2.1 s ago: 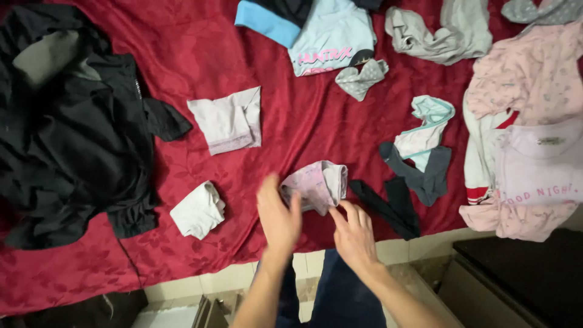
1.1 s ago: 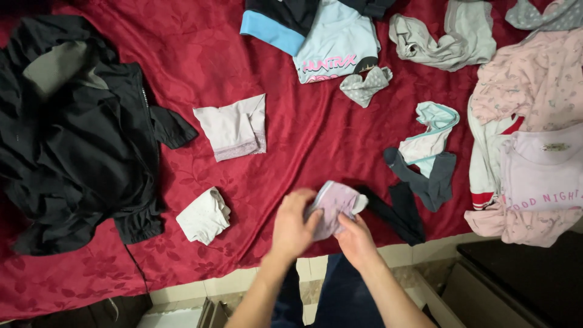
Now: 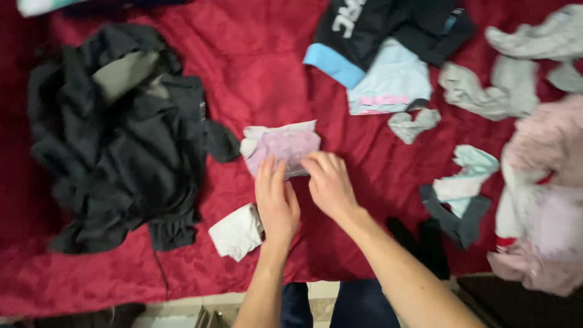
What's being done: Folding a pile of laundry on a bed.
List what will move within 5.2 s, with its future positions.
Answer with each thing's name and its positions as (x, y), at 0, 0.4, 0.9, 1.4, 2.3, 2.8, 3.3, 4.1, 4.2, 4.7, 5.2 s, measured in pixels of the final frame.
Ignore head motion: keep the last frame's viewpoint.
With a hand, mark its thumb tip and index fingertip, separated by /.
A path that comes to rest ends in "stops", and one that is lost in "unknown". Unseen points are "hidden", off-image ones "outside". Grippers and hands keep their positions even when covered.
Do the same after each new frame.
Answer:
lilac patterned underwear: (282, 150) (292, 150) (270, 152) stops
light gray underwear: (492, 93) (492, 93) (499, 88) outside (516, 247) (480, 243) (462, 192) (426, 273) (437, 289) (466, 214) (412, 220)
left hand: (284, 184)/(274, 162) (324, 178)/(313, 142) (443, 158)/(445, 129) outside (413, 206)/(436, 188) (355, 169)/(392, 149) (304, 146)/(313, 144) (350, 275)/(489, 232) outside (353, 198)/(368, 191) (333, 186)/(342, 184)
right hand: (315, 175)/(304, 161) (436, 150)/(443, 131) (519, 87)/(517, 83) outside outside outside outside outside (472, 318)/(481, 303) outside (556, 258)/(556, 239)

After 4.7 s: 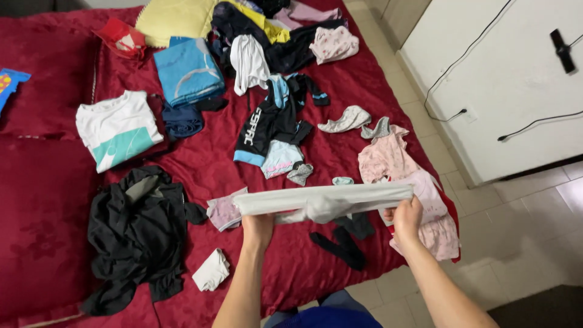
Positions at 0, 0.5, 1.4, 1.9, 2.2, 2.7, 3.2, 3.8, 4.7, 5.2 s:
light gray underwear: (321, 202) (313, 226) (307, 221) (323, 210) (335, 207) (313, 195) (297, 188) (297, 237) (293, 224) (295, 235)
left hand: (255, 200)/(264, 197) (261, 215)/(268, 216) (246, 193)/(269, 205) (259, 216)/(261, 214) (270, 234)/(264, 219) (249, 196)/(256, 180) (234, 206)/(234, 200) (251, 248)/(248, 248) (303, 234)/(296, 230) (308, 258)/(308, 255)
right hand: (407, 194)/(394, 195) (381, 215)/(376, 206) (364, 226)/(361, 230) (397, 179)/(387, 191) (403, 178)/(403, 186) (382, 189)/(375, 176) (360, 193)/(360, 188) (339, 219)/(339, 219) (306, 238)/(302, 232) (296, 231)/(295, 212)

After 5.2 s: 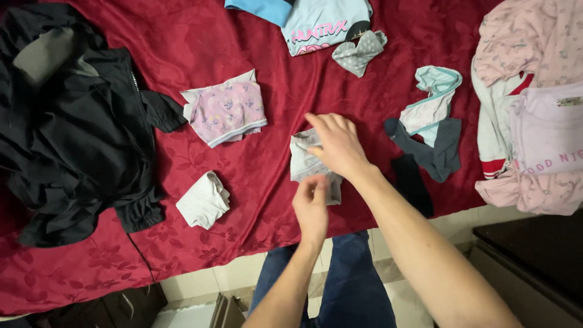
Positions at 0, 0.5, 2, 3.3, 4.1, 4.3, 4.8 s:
light gray underwear: (310, 164) (310, 167) (220, 108) stops
white patterned underwear: outside outside outside outside (436, 65) (462, 42) (329, 154)
left hand: (326, 185)/(326, 177) (349, 204)/(342, 177) (199, 117)/(186, 97) (366, 86)/(355, 58) (399, 34)/(396, 39) (348, 33)/(403, 17) (307, 148)/(328, 138)
right hand: (311, 146)/(311, 113) (311, 150)/(307, 143) (226, 134)/(215, 107) outside (493, 56)/(453, 72) (539, 54)/(455, 53) (407, 198)/(449, 127)

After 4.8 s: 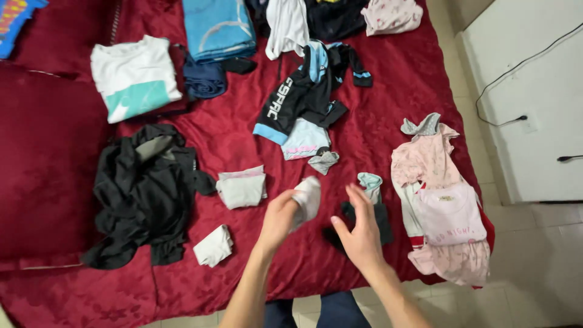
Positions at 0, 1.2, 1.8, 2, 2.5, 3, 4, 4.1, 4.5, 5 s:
white patterned underwear: (305, 200) (312, 211) (299, 203) (301, 223) (304, 220) (305, 224) (301, 221) (306, 219) (313, 215) (308, 228)
left hand: (296, 200)/(306, 198) (263, 233)/(255, 224) (243, 227)/(249, 220) (255, 251)/(263, 245) (295, 222)/(301, 207) (315, 231)/(314, 202) (284, 231)/(275, 234) (294, 230)/(287, 229) (324, 240)/(318, 221) (319, 253)/(316, 237)
right hand: (333, 217)/(344, 190) (376, 229)/(375, 219) (354, 221)/(352, 218) (346, 246)/(340, 240) (326, 223)/(331, 213) (328, 222)/(338, 218) (311, 229)/(308, 224) (311, 232)/(307, 224) (323, 202)/(325, 187) (308, 234)/(304, 230)

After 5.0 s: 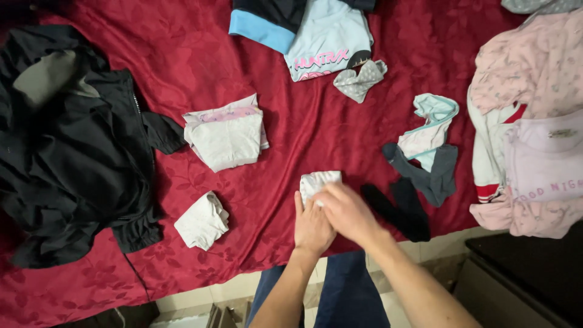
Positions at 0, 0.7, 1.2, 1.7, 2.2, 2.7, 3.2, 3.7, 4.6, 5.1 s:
white patterned underwear: (320, 185) (326, 199) (220, 233) (180, 232) (177, 246) (194, 222) (201, 223) (212, 209) stops
underwear with mint trim: (428, 128) (428, 128) (428, 128) (428, 128) (428, 128) (428, 128) (428, 128) (428, 128) (582, 94) outside
dark gray sock: (432, 182) (432, 182) (432, 182) (432, 182) (432, 182) (432, 182) (432, 182) (432, 182) (452, 157) outside
black sock: (403, 210) (403, 210) (403, 210) (403, 210) (403, 210) (403, 210) (403, 210) (403, 210) (437, 190) outside
left hand: (337, 217)/(330, 193) (322, 200)/(312, 191) (228, 268)/(211, 253) (167, 261)/(153, 247) (146, 268)/(120, 266) (206, 233)/(177, 217) (230, 237)/(186, 220) (355, 178)/(343, 151) (443, 152)/(422, 165) outside
right hand: (322, 205)/(315, 201) (334, 236)/(322, 224) (232, 230)/(228, 217) (188, 228)/(192, 210) (176, 241)/(186, 233) (208, 235)/(189, 216) (257, 227)/(251, 204) (409, 164)/(422, 142) outside outside

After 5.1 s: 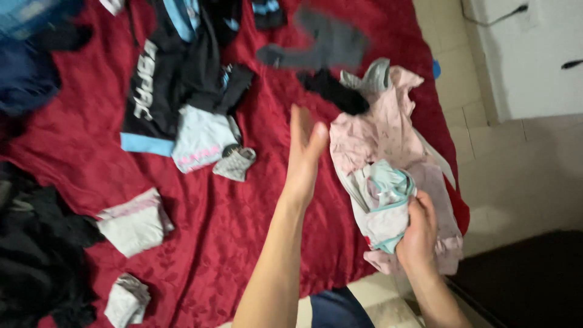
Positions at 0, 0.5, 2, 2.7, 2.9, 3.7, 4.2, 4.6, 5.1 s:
underwear with mint trim: (388, 205) (277, 239) outside (207, 290) (238, 244) (282, 277) (257, 295) (252, 320) (235, 303)
dark gray sock: (326, 44) (291, 0) stops
black sock: (335, 91) (303, 69) stops
left hand: (320, 129)/(303, 107) (255, 284)/(282, 255) outside outside outside/(153, 292) outside outside outside outside
right hand: (414, 200)/(406, 193) (306, 288)/(313, 252) outside outside (328, 291)/(318, 284) (341, 325)/(339, 315) outside outside outside

